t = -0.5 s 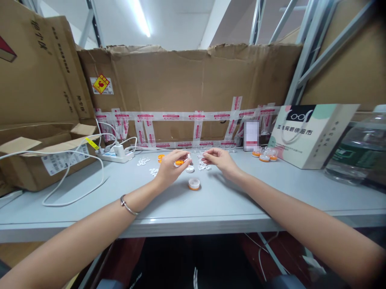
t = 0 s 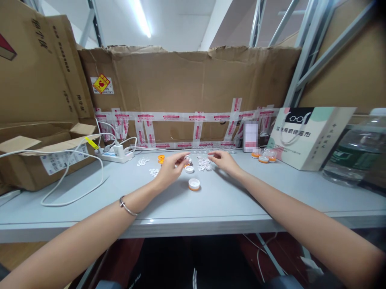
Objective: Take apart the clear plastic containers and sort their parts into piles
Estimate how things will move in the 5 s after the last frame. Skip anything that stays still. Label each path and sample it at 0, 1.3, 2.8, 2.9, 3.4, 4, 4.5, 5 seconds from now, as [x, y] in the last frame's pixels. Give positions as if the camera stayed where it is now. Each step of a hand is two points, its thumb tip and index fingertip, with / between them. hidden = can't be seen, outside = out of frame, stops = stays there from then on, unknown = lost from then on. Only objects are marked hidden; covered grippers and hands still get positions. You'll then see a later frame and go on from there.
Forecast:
white plastic ring cap: [194, 183] [194, 183] [194, 183] [194, 183] [194, 183] [194, 182] [202, 164] [188, 164]
white lens basket holder: [187, 158] [195, 165] [194, 163] [204, 154] [224, 159] hidden hidden hidden
left hand: [190, 160]/[192, 154] [192, 169]/[196, 166] [193, 166]/[197, 156] [192, 165]/[194, 154] [190, 164]/[195, 170] [197, 191]/[191, 184] [193, 190]/[192, 185] [194, 189]/[193, 186]
right hand: [207, 158]/[207, 156] [197, 163]/[190, 163] [196, 161]/[197, 162] [206, 154]/[207, 155] [225, 158]/[224, 159] [196, 195]/[195, 184] [200, 169]/[197, 165] [186, 168]/[186, 164]

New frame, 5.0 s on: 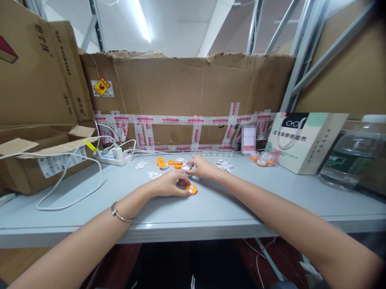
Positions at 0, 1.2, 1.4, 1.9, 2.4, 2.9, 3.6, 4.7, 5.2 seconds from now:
left hand: [192, 193]/[191, 189] [190, 189]/[186, 188] [188, 189]/[183, 189] [171, 173]/[174, 174] [158, 174]/[158, 177] [192, 192]/[188, 185] [191, 193]/[192, 188] [181, 168]/[179, 167] [158, 175]/[159, 175]
right hand: [185, 171]/[184, 167] [187, 194]/[190, 187] [187, 195]/[191, 188] [187, 193]/[191, 188] [188, 194]/[190, 186] [191, 187]/[189, 182] [192, 192]/[194, 190] [186, 164]/[186, 166] [195, 186]/[191, 178]

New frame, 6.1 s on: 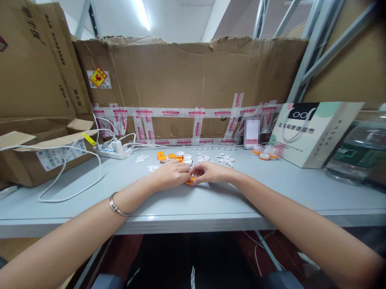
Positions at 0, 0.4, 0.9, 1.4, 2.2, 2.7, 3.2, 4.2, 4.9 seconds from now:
orange round base: [191, 181] [191, 182] [191, 180] [190, 179] [189, 180] [187, 168] [154, 153] [154, 160] [157, 159]
left hand: [191, 178]/[186, 179] [190, 178]/[185, 179] [190, 178]/[185, 179] [189, 173]/[187, 175] [135, 166]/[134, 169] [186, 174]/[189, 174] [151, 153]/[150, 155] [148, 158]/[149, 162] [188, 177]/[190, 179]
right hand: [192, 186]/[189, 180] [192, 186]/[189, 181] [191, 185]/[190, 180] [190, 185]/[188, 179] [190, 185]/[188, 177] [191, 173]/[186, 170] [189, 164]/[187, 164] [190, 164]/[189, 165] [191, 162]/[191, 164]

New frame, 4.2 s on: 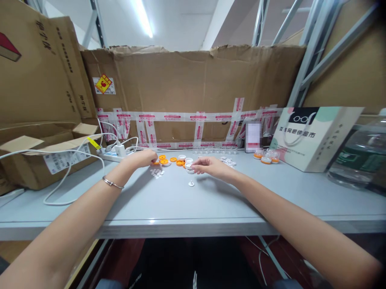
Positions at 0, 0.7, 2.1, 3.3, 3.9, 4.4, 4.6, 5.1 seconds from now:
small white gear: [191, 184] [191, 183] [148, 156] hidden hidden hidden hidden hidden
clear plastic container cup: hidden hidden hidden [266, 153] [206, 174] [205, 176] [204, 174] [189, 144]
left hand: [150, 162]/[151, 165] [189, 180]/[192, 183] [149, 159]/[153, 157] [170, 154]/[174, 153] [213, 193]/[200, 184] [204, 190]/[198, 189] [205, 191]/[201, 189] [203, 191]/[196, 189]
right hand: [192, 167]/[191, 169] [193, 166]/[193, 168] [218, 135]/[216, 138] [263, 159]/[266, 156] [198, 181]/[208, 177] [203, 184]/[202, 180] [206, 183]/[200, 177] [190, 146]/[190, 142]

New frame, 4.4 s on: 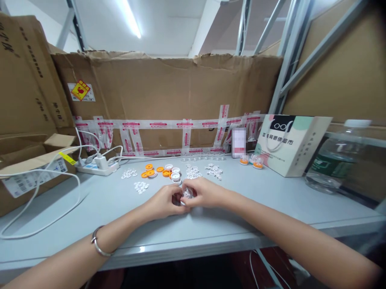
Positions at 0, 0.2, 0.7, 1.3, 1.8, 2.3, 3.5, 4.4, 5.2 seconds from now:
clear plastic container cup: [188, 193] [186, 191] [175, 154] hidden hidden hidden hidden hidden hidden
white lens basket holder: hidden hidden [183, 196] [180, 195] [181, 184] [178, 173] [180, 181] [173, 174] [176, 181]
left hand: [187, 208]/[181, 206] [188, 209]/[184, 205] [186, 209]/[179, 207] [186, 209]/[180, 204] [185, 208]/[183, 203] [177, 177]/[182, 173] [178, 183]/[182, 179] [175, 177]/[176, 171] [174, 182]/[178, 182]
right hand: [185, 201]/[185, 196] [187, 202]/[181, 195] [176, 156]/[176, 152] [180, 175]/[183, 174] [178, 185]/[176, 183] [176, 178]/[175, 176] [179, 179]/[177, 179] [194, 170]/[189, 166] [177, 184]/[175, 183]

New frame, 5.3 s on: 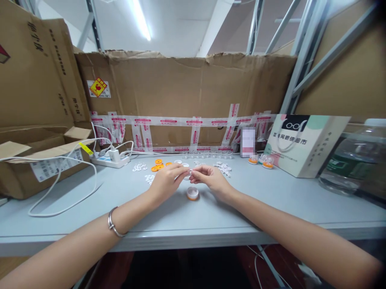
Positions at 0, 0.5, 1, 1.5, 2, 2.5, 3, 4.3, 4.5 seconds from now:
white lens basket holder: [190, 170] [193, 172] [192, 174] [195, 177] [194, 177] [207, 160] [207, 163] hidden hidden
left hand: [188, 173]/[191, 172] [191, 173]/[193, 174] [189, 176]/[192, 170] [191, 178]/[198, 173] [191, 179]/[194, 181] [187, 170]/[188, 171] [188, 169]/[191, 168] [193, 206]/[190, 189] [195, 202]/[189, 193]
right hand: [192, 172]/[190, 173] [195, 171]/[190, 171] [196, 172]/[192, 175] [195, 174]/[193, 176] [194, 177]/[192, 178] [207, 160]/[204, 160] [205, 162]/[204, 161] [196, 195]/[195, 185] [191, 204]/[193, 193]

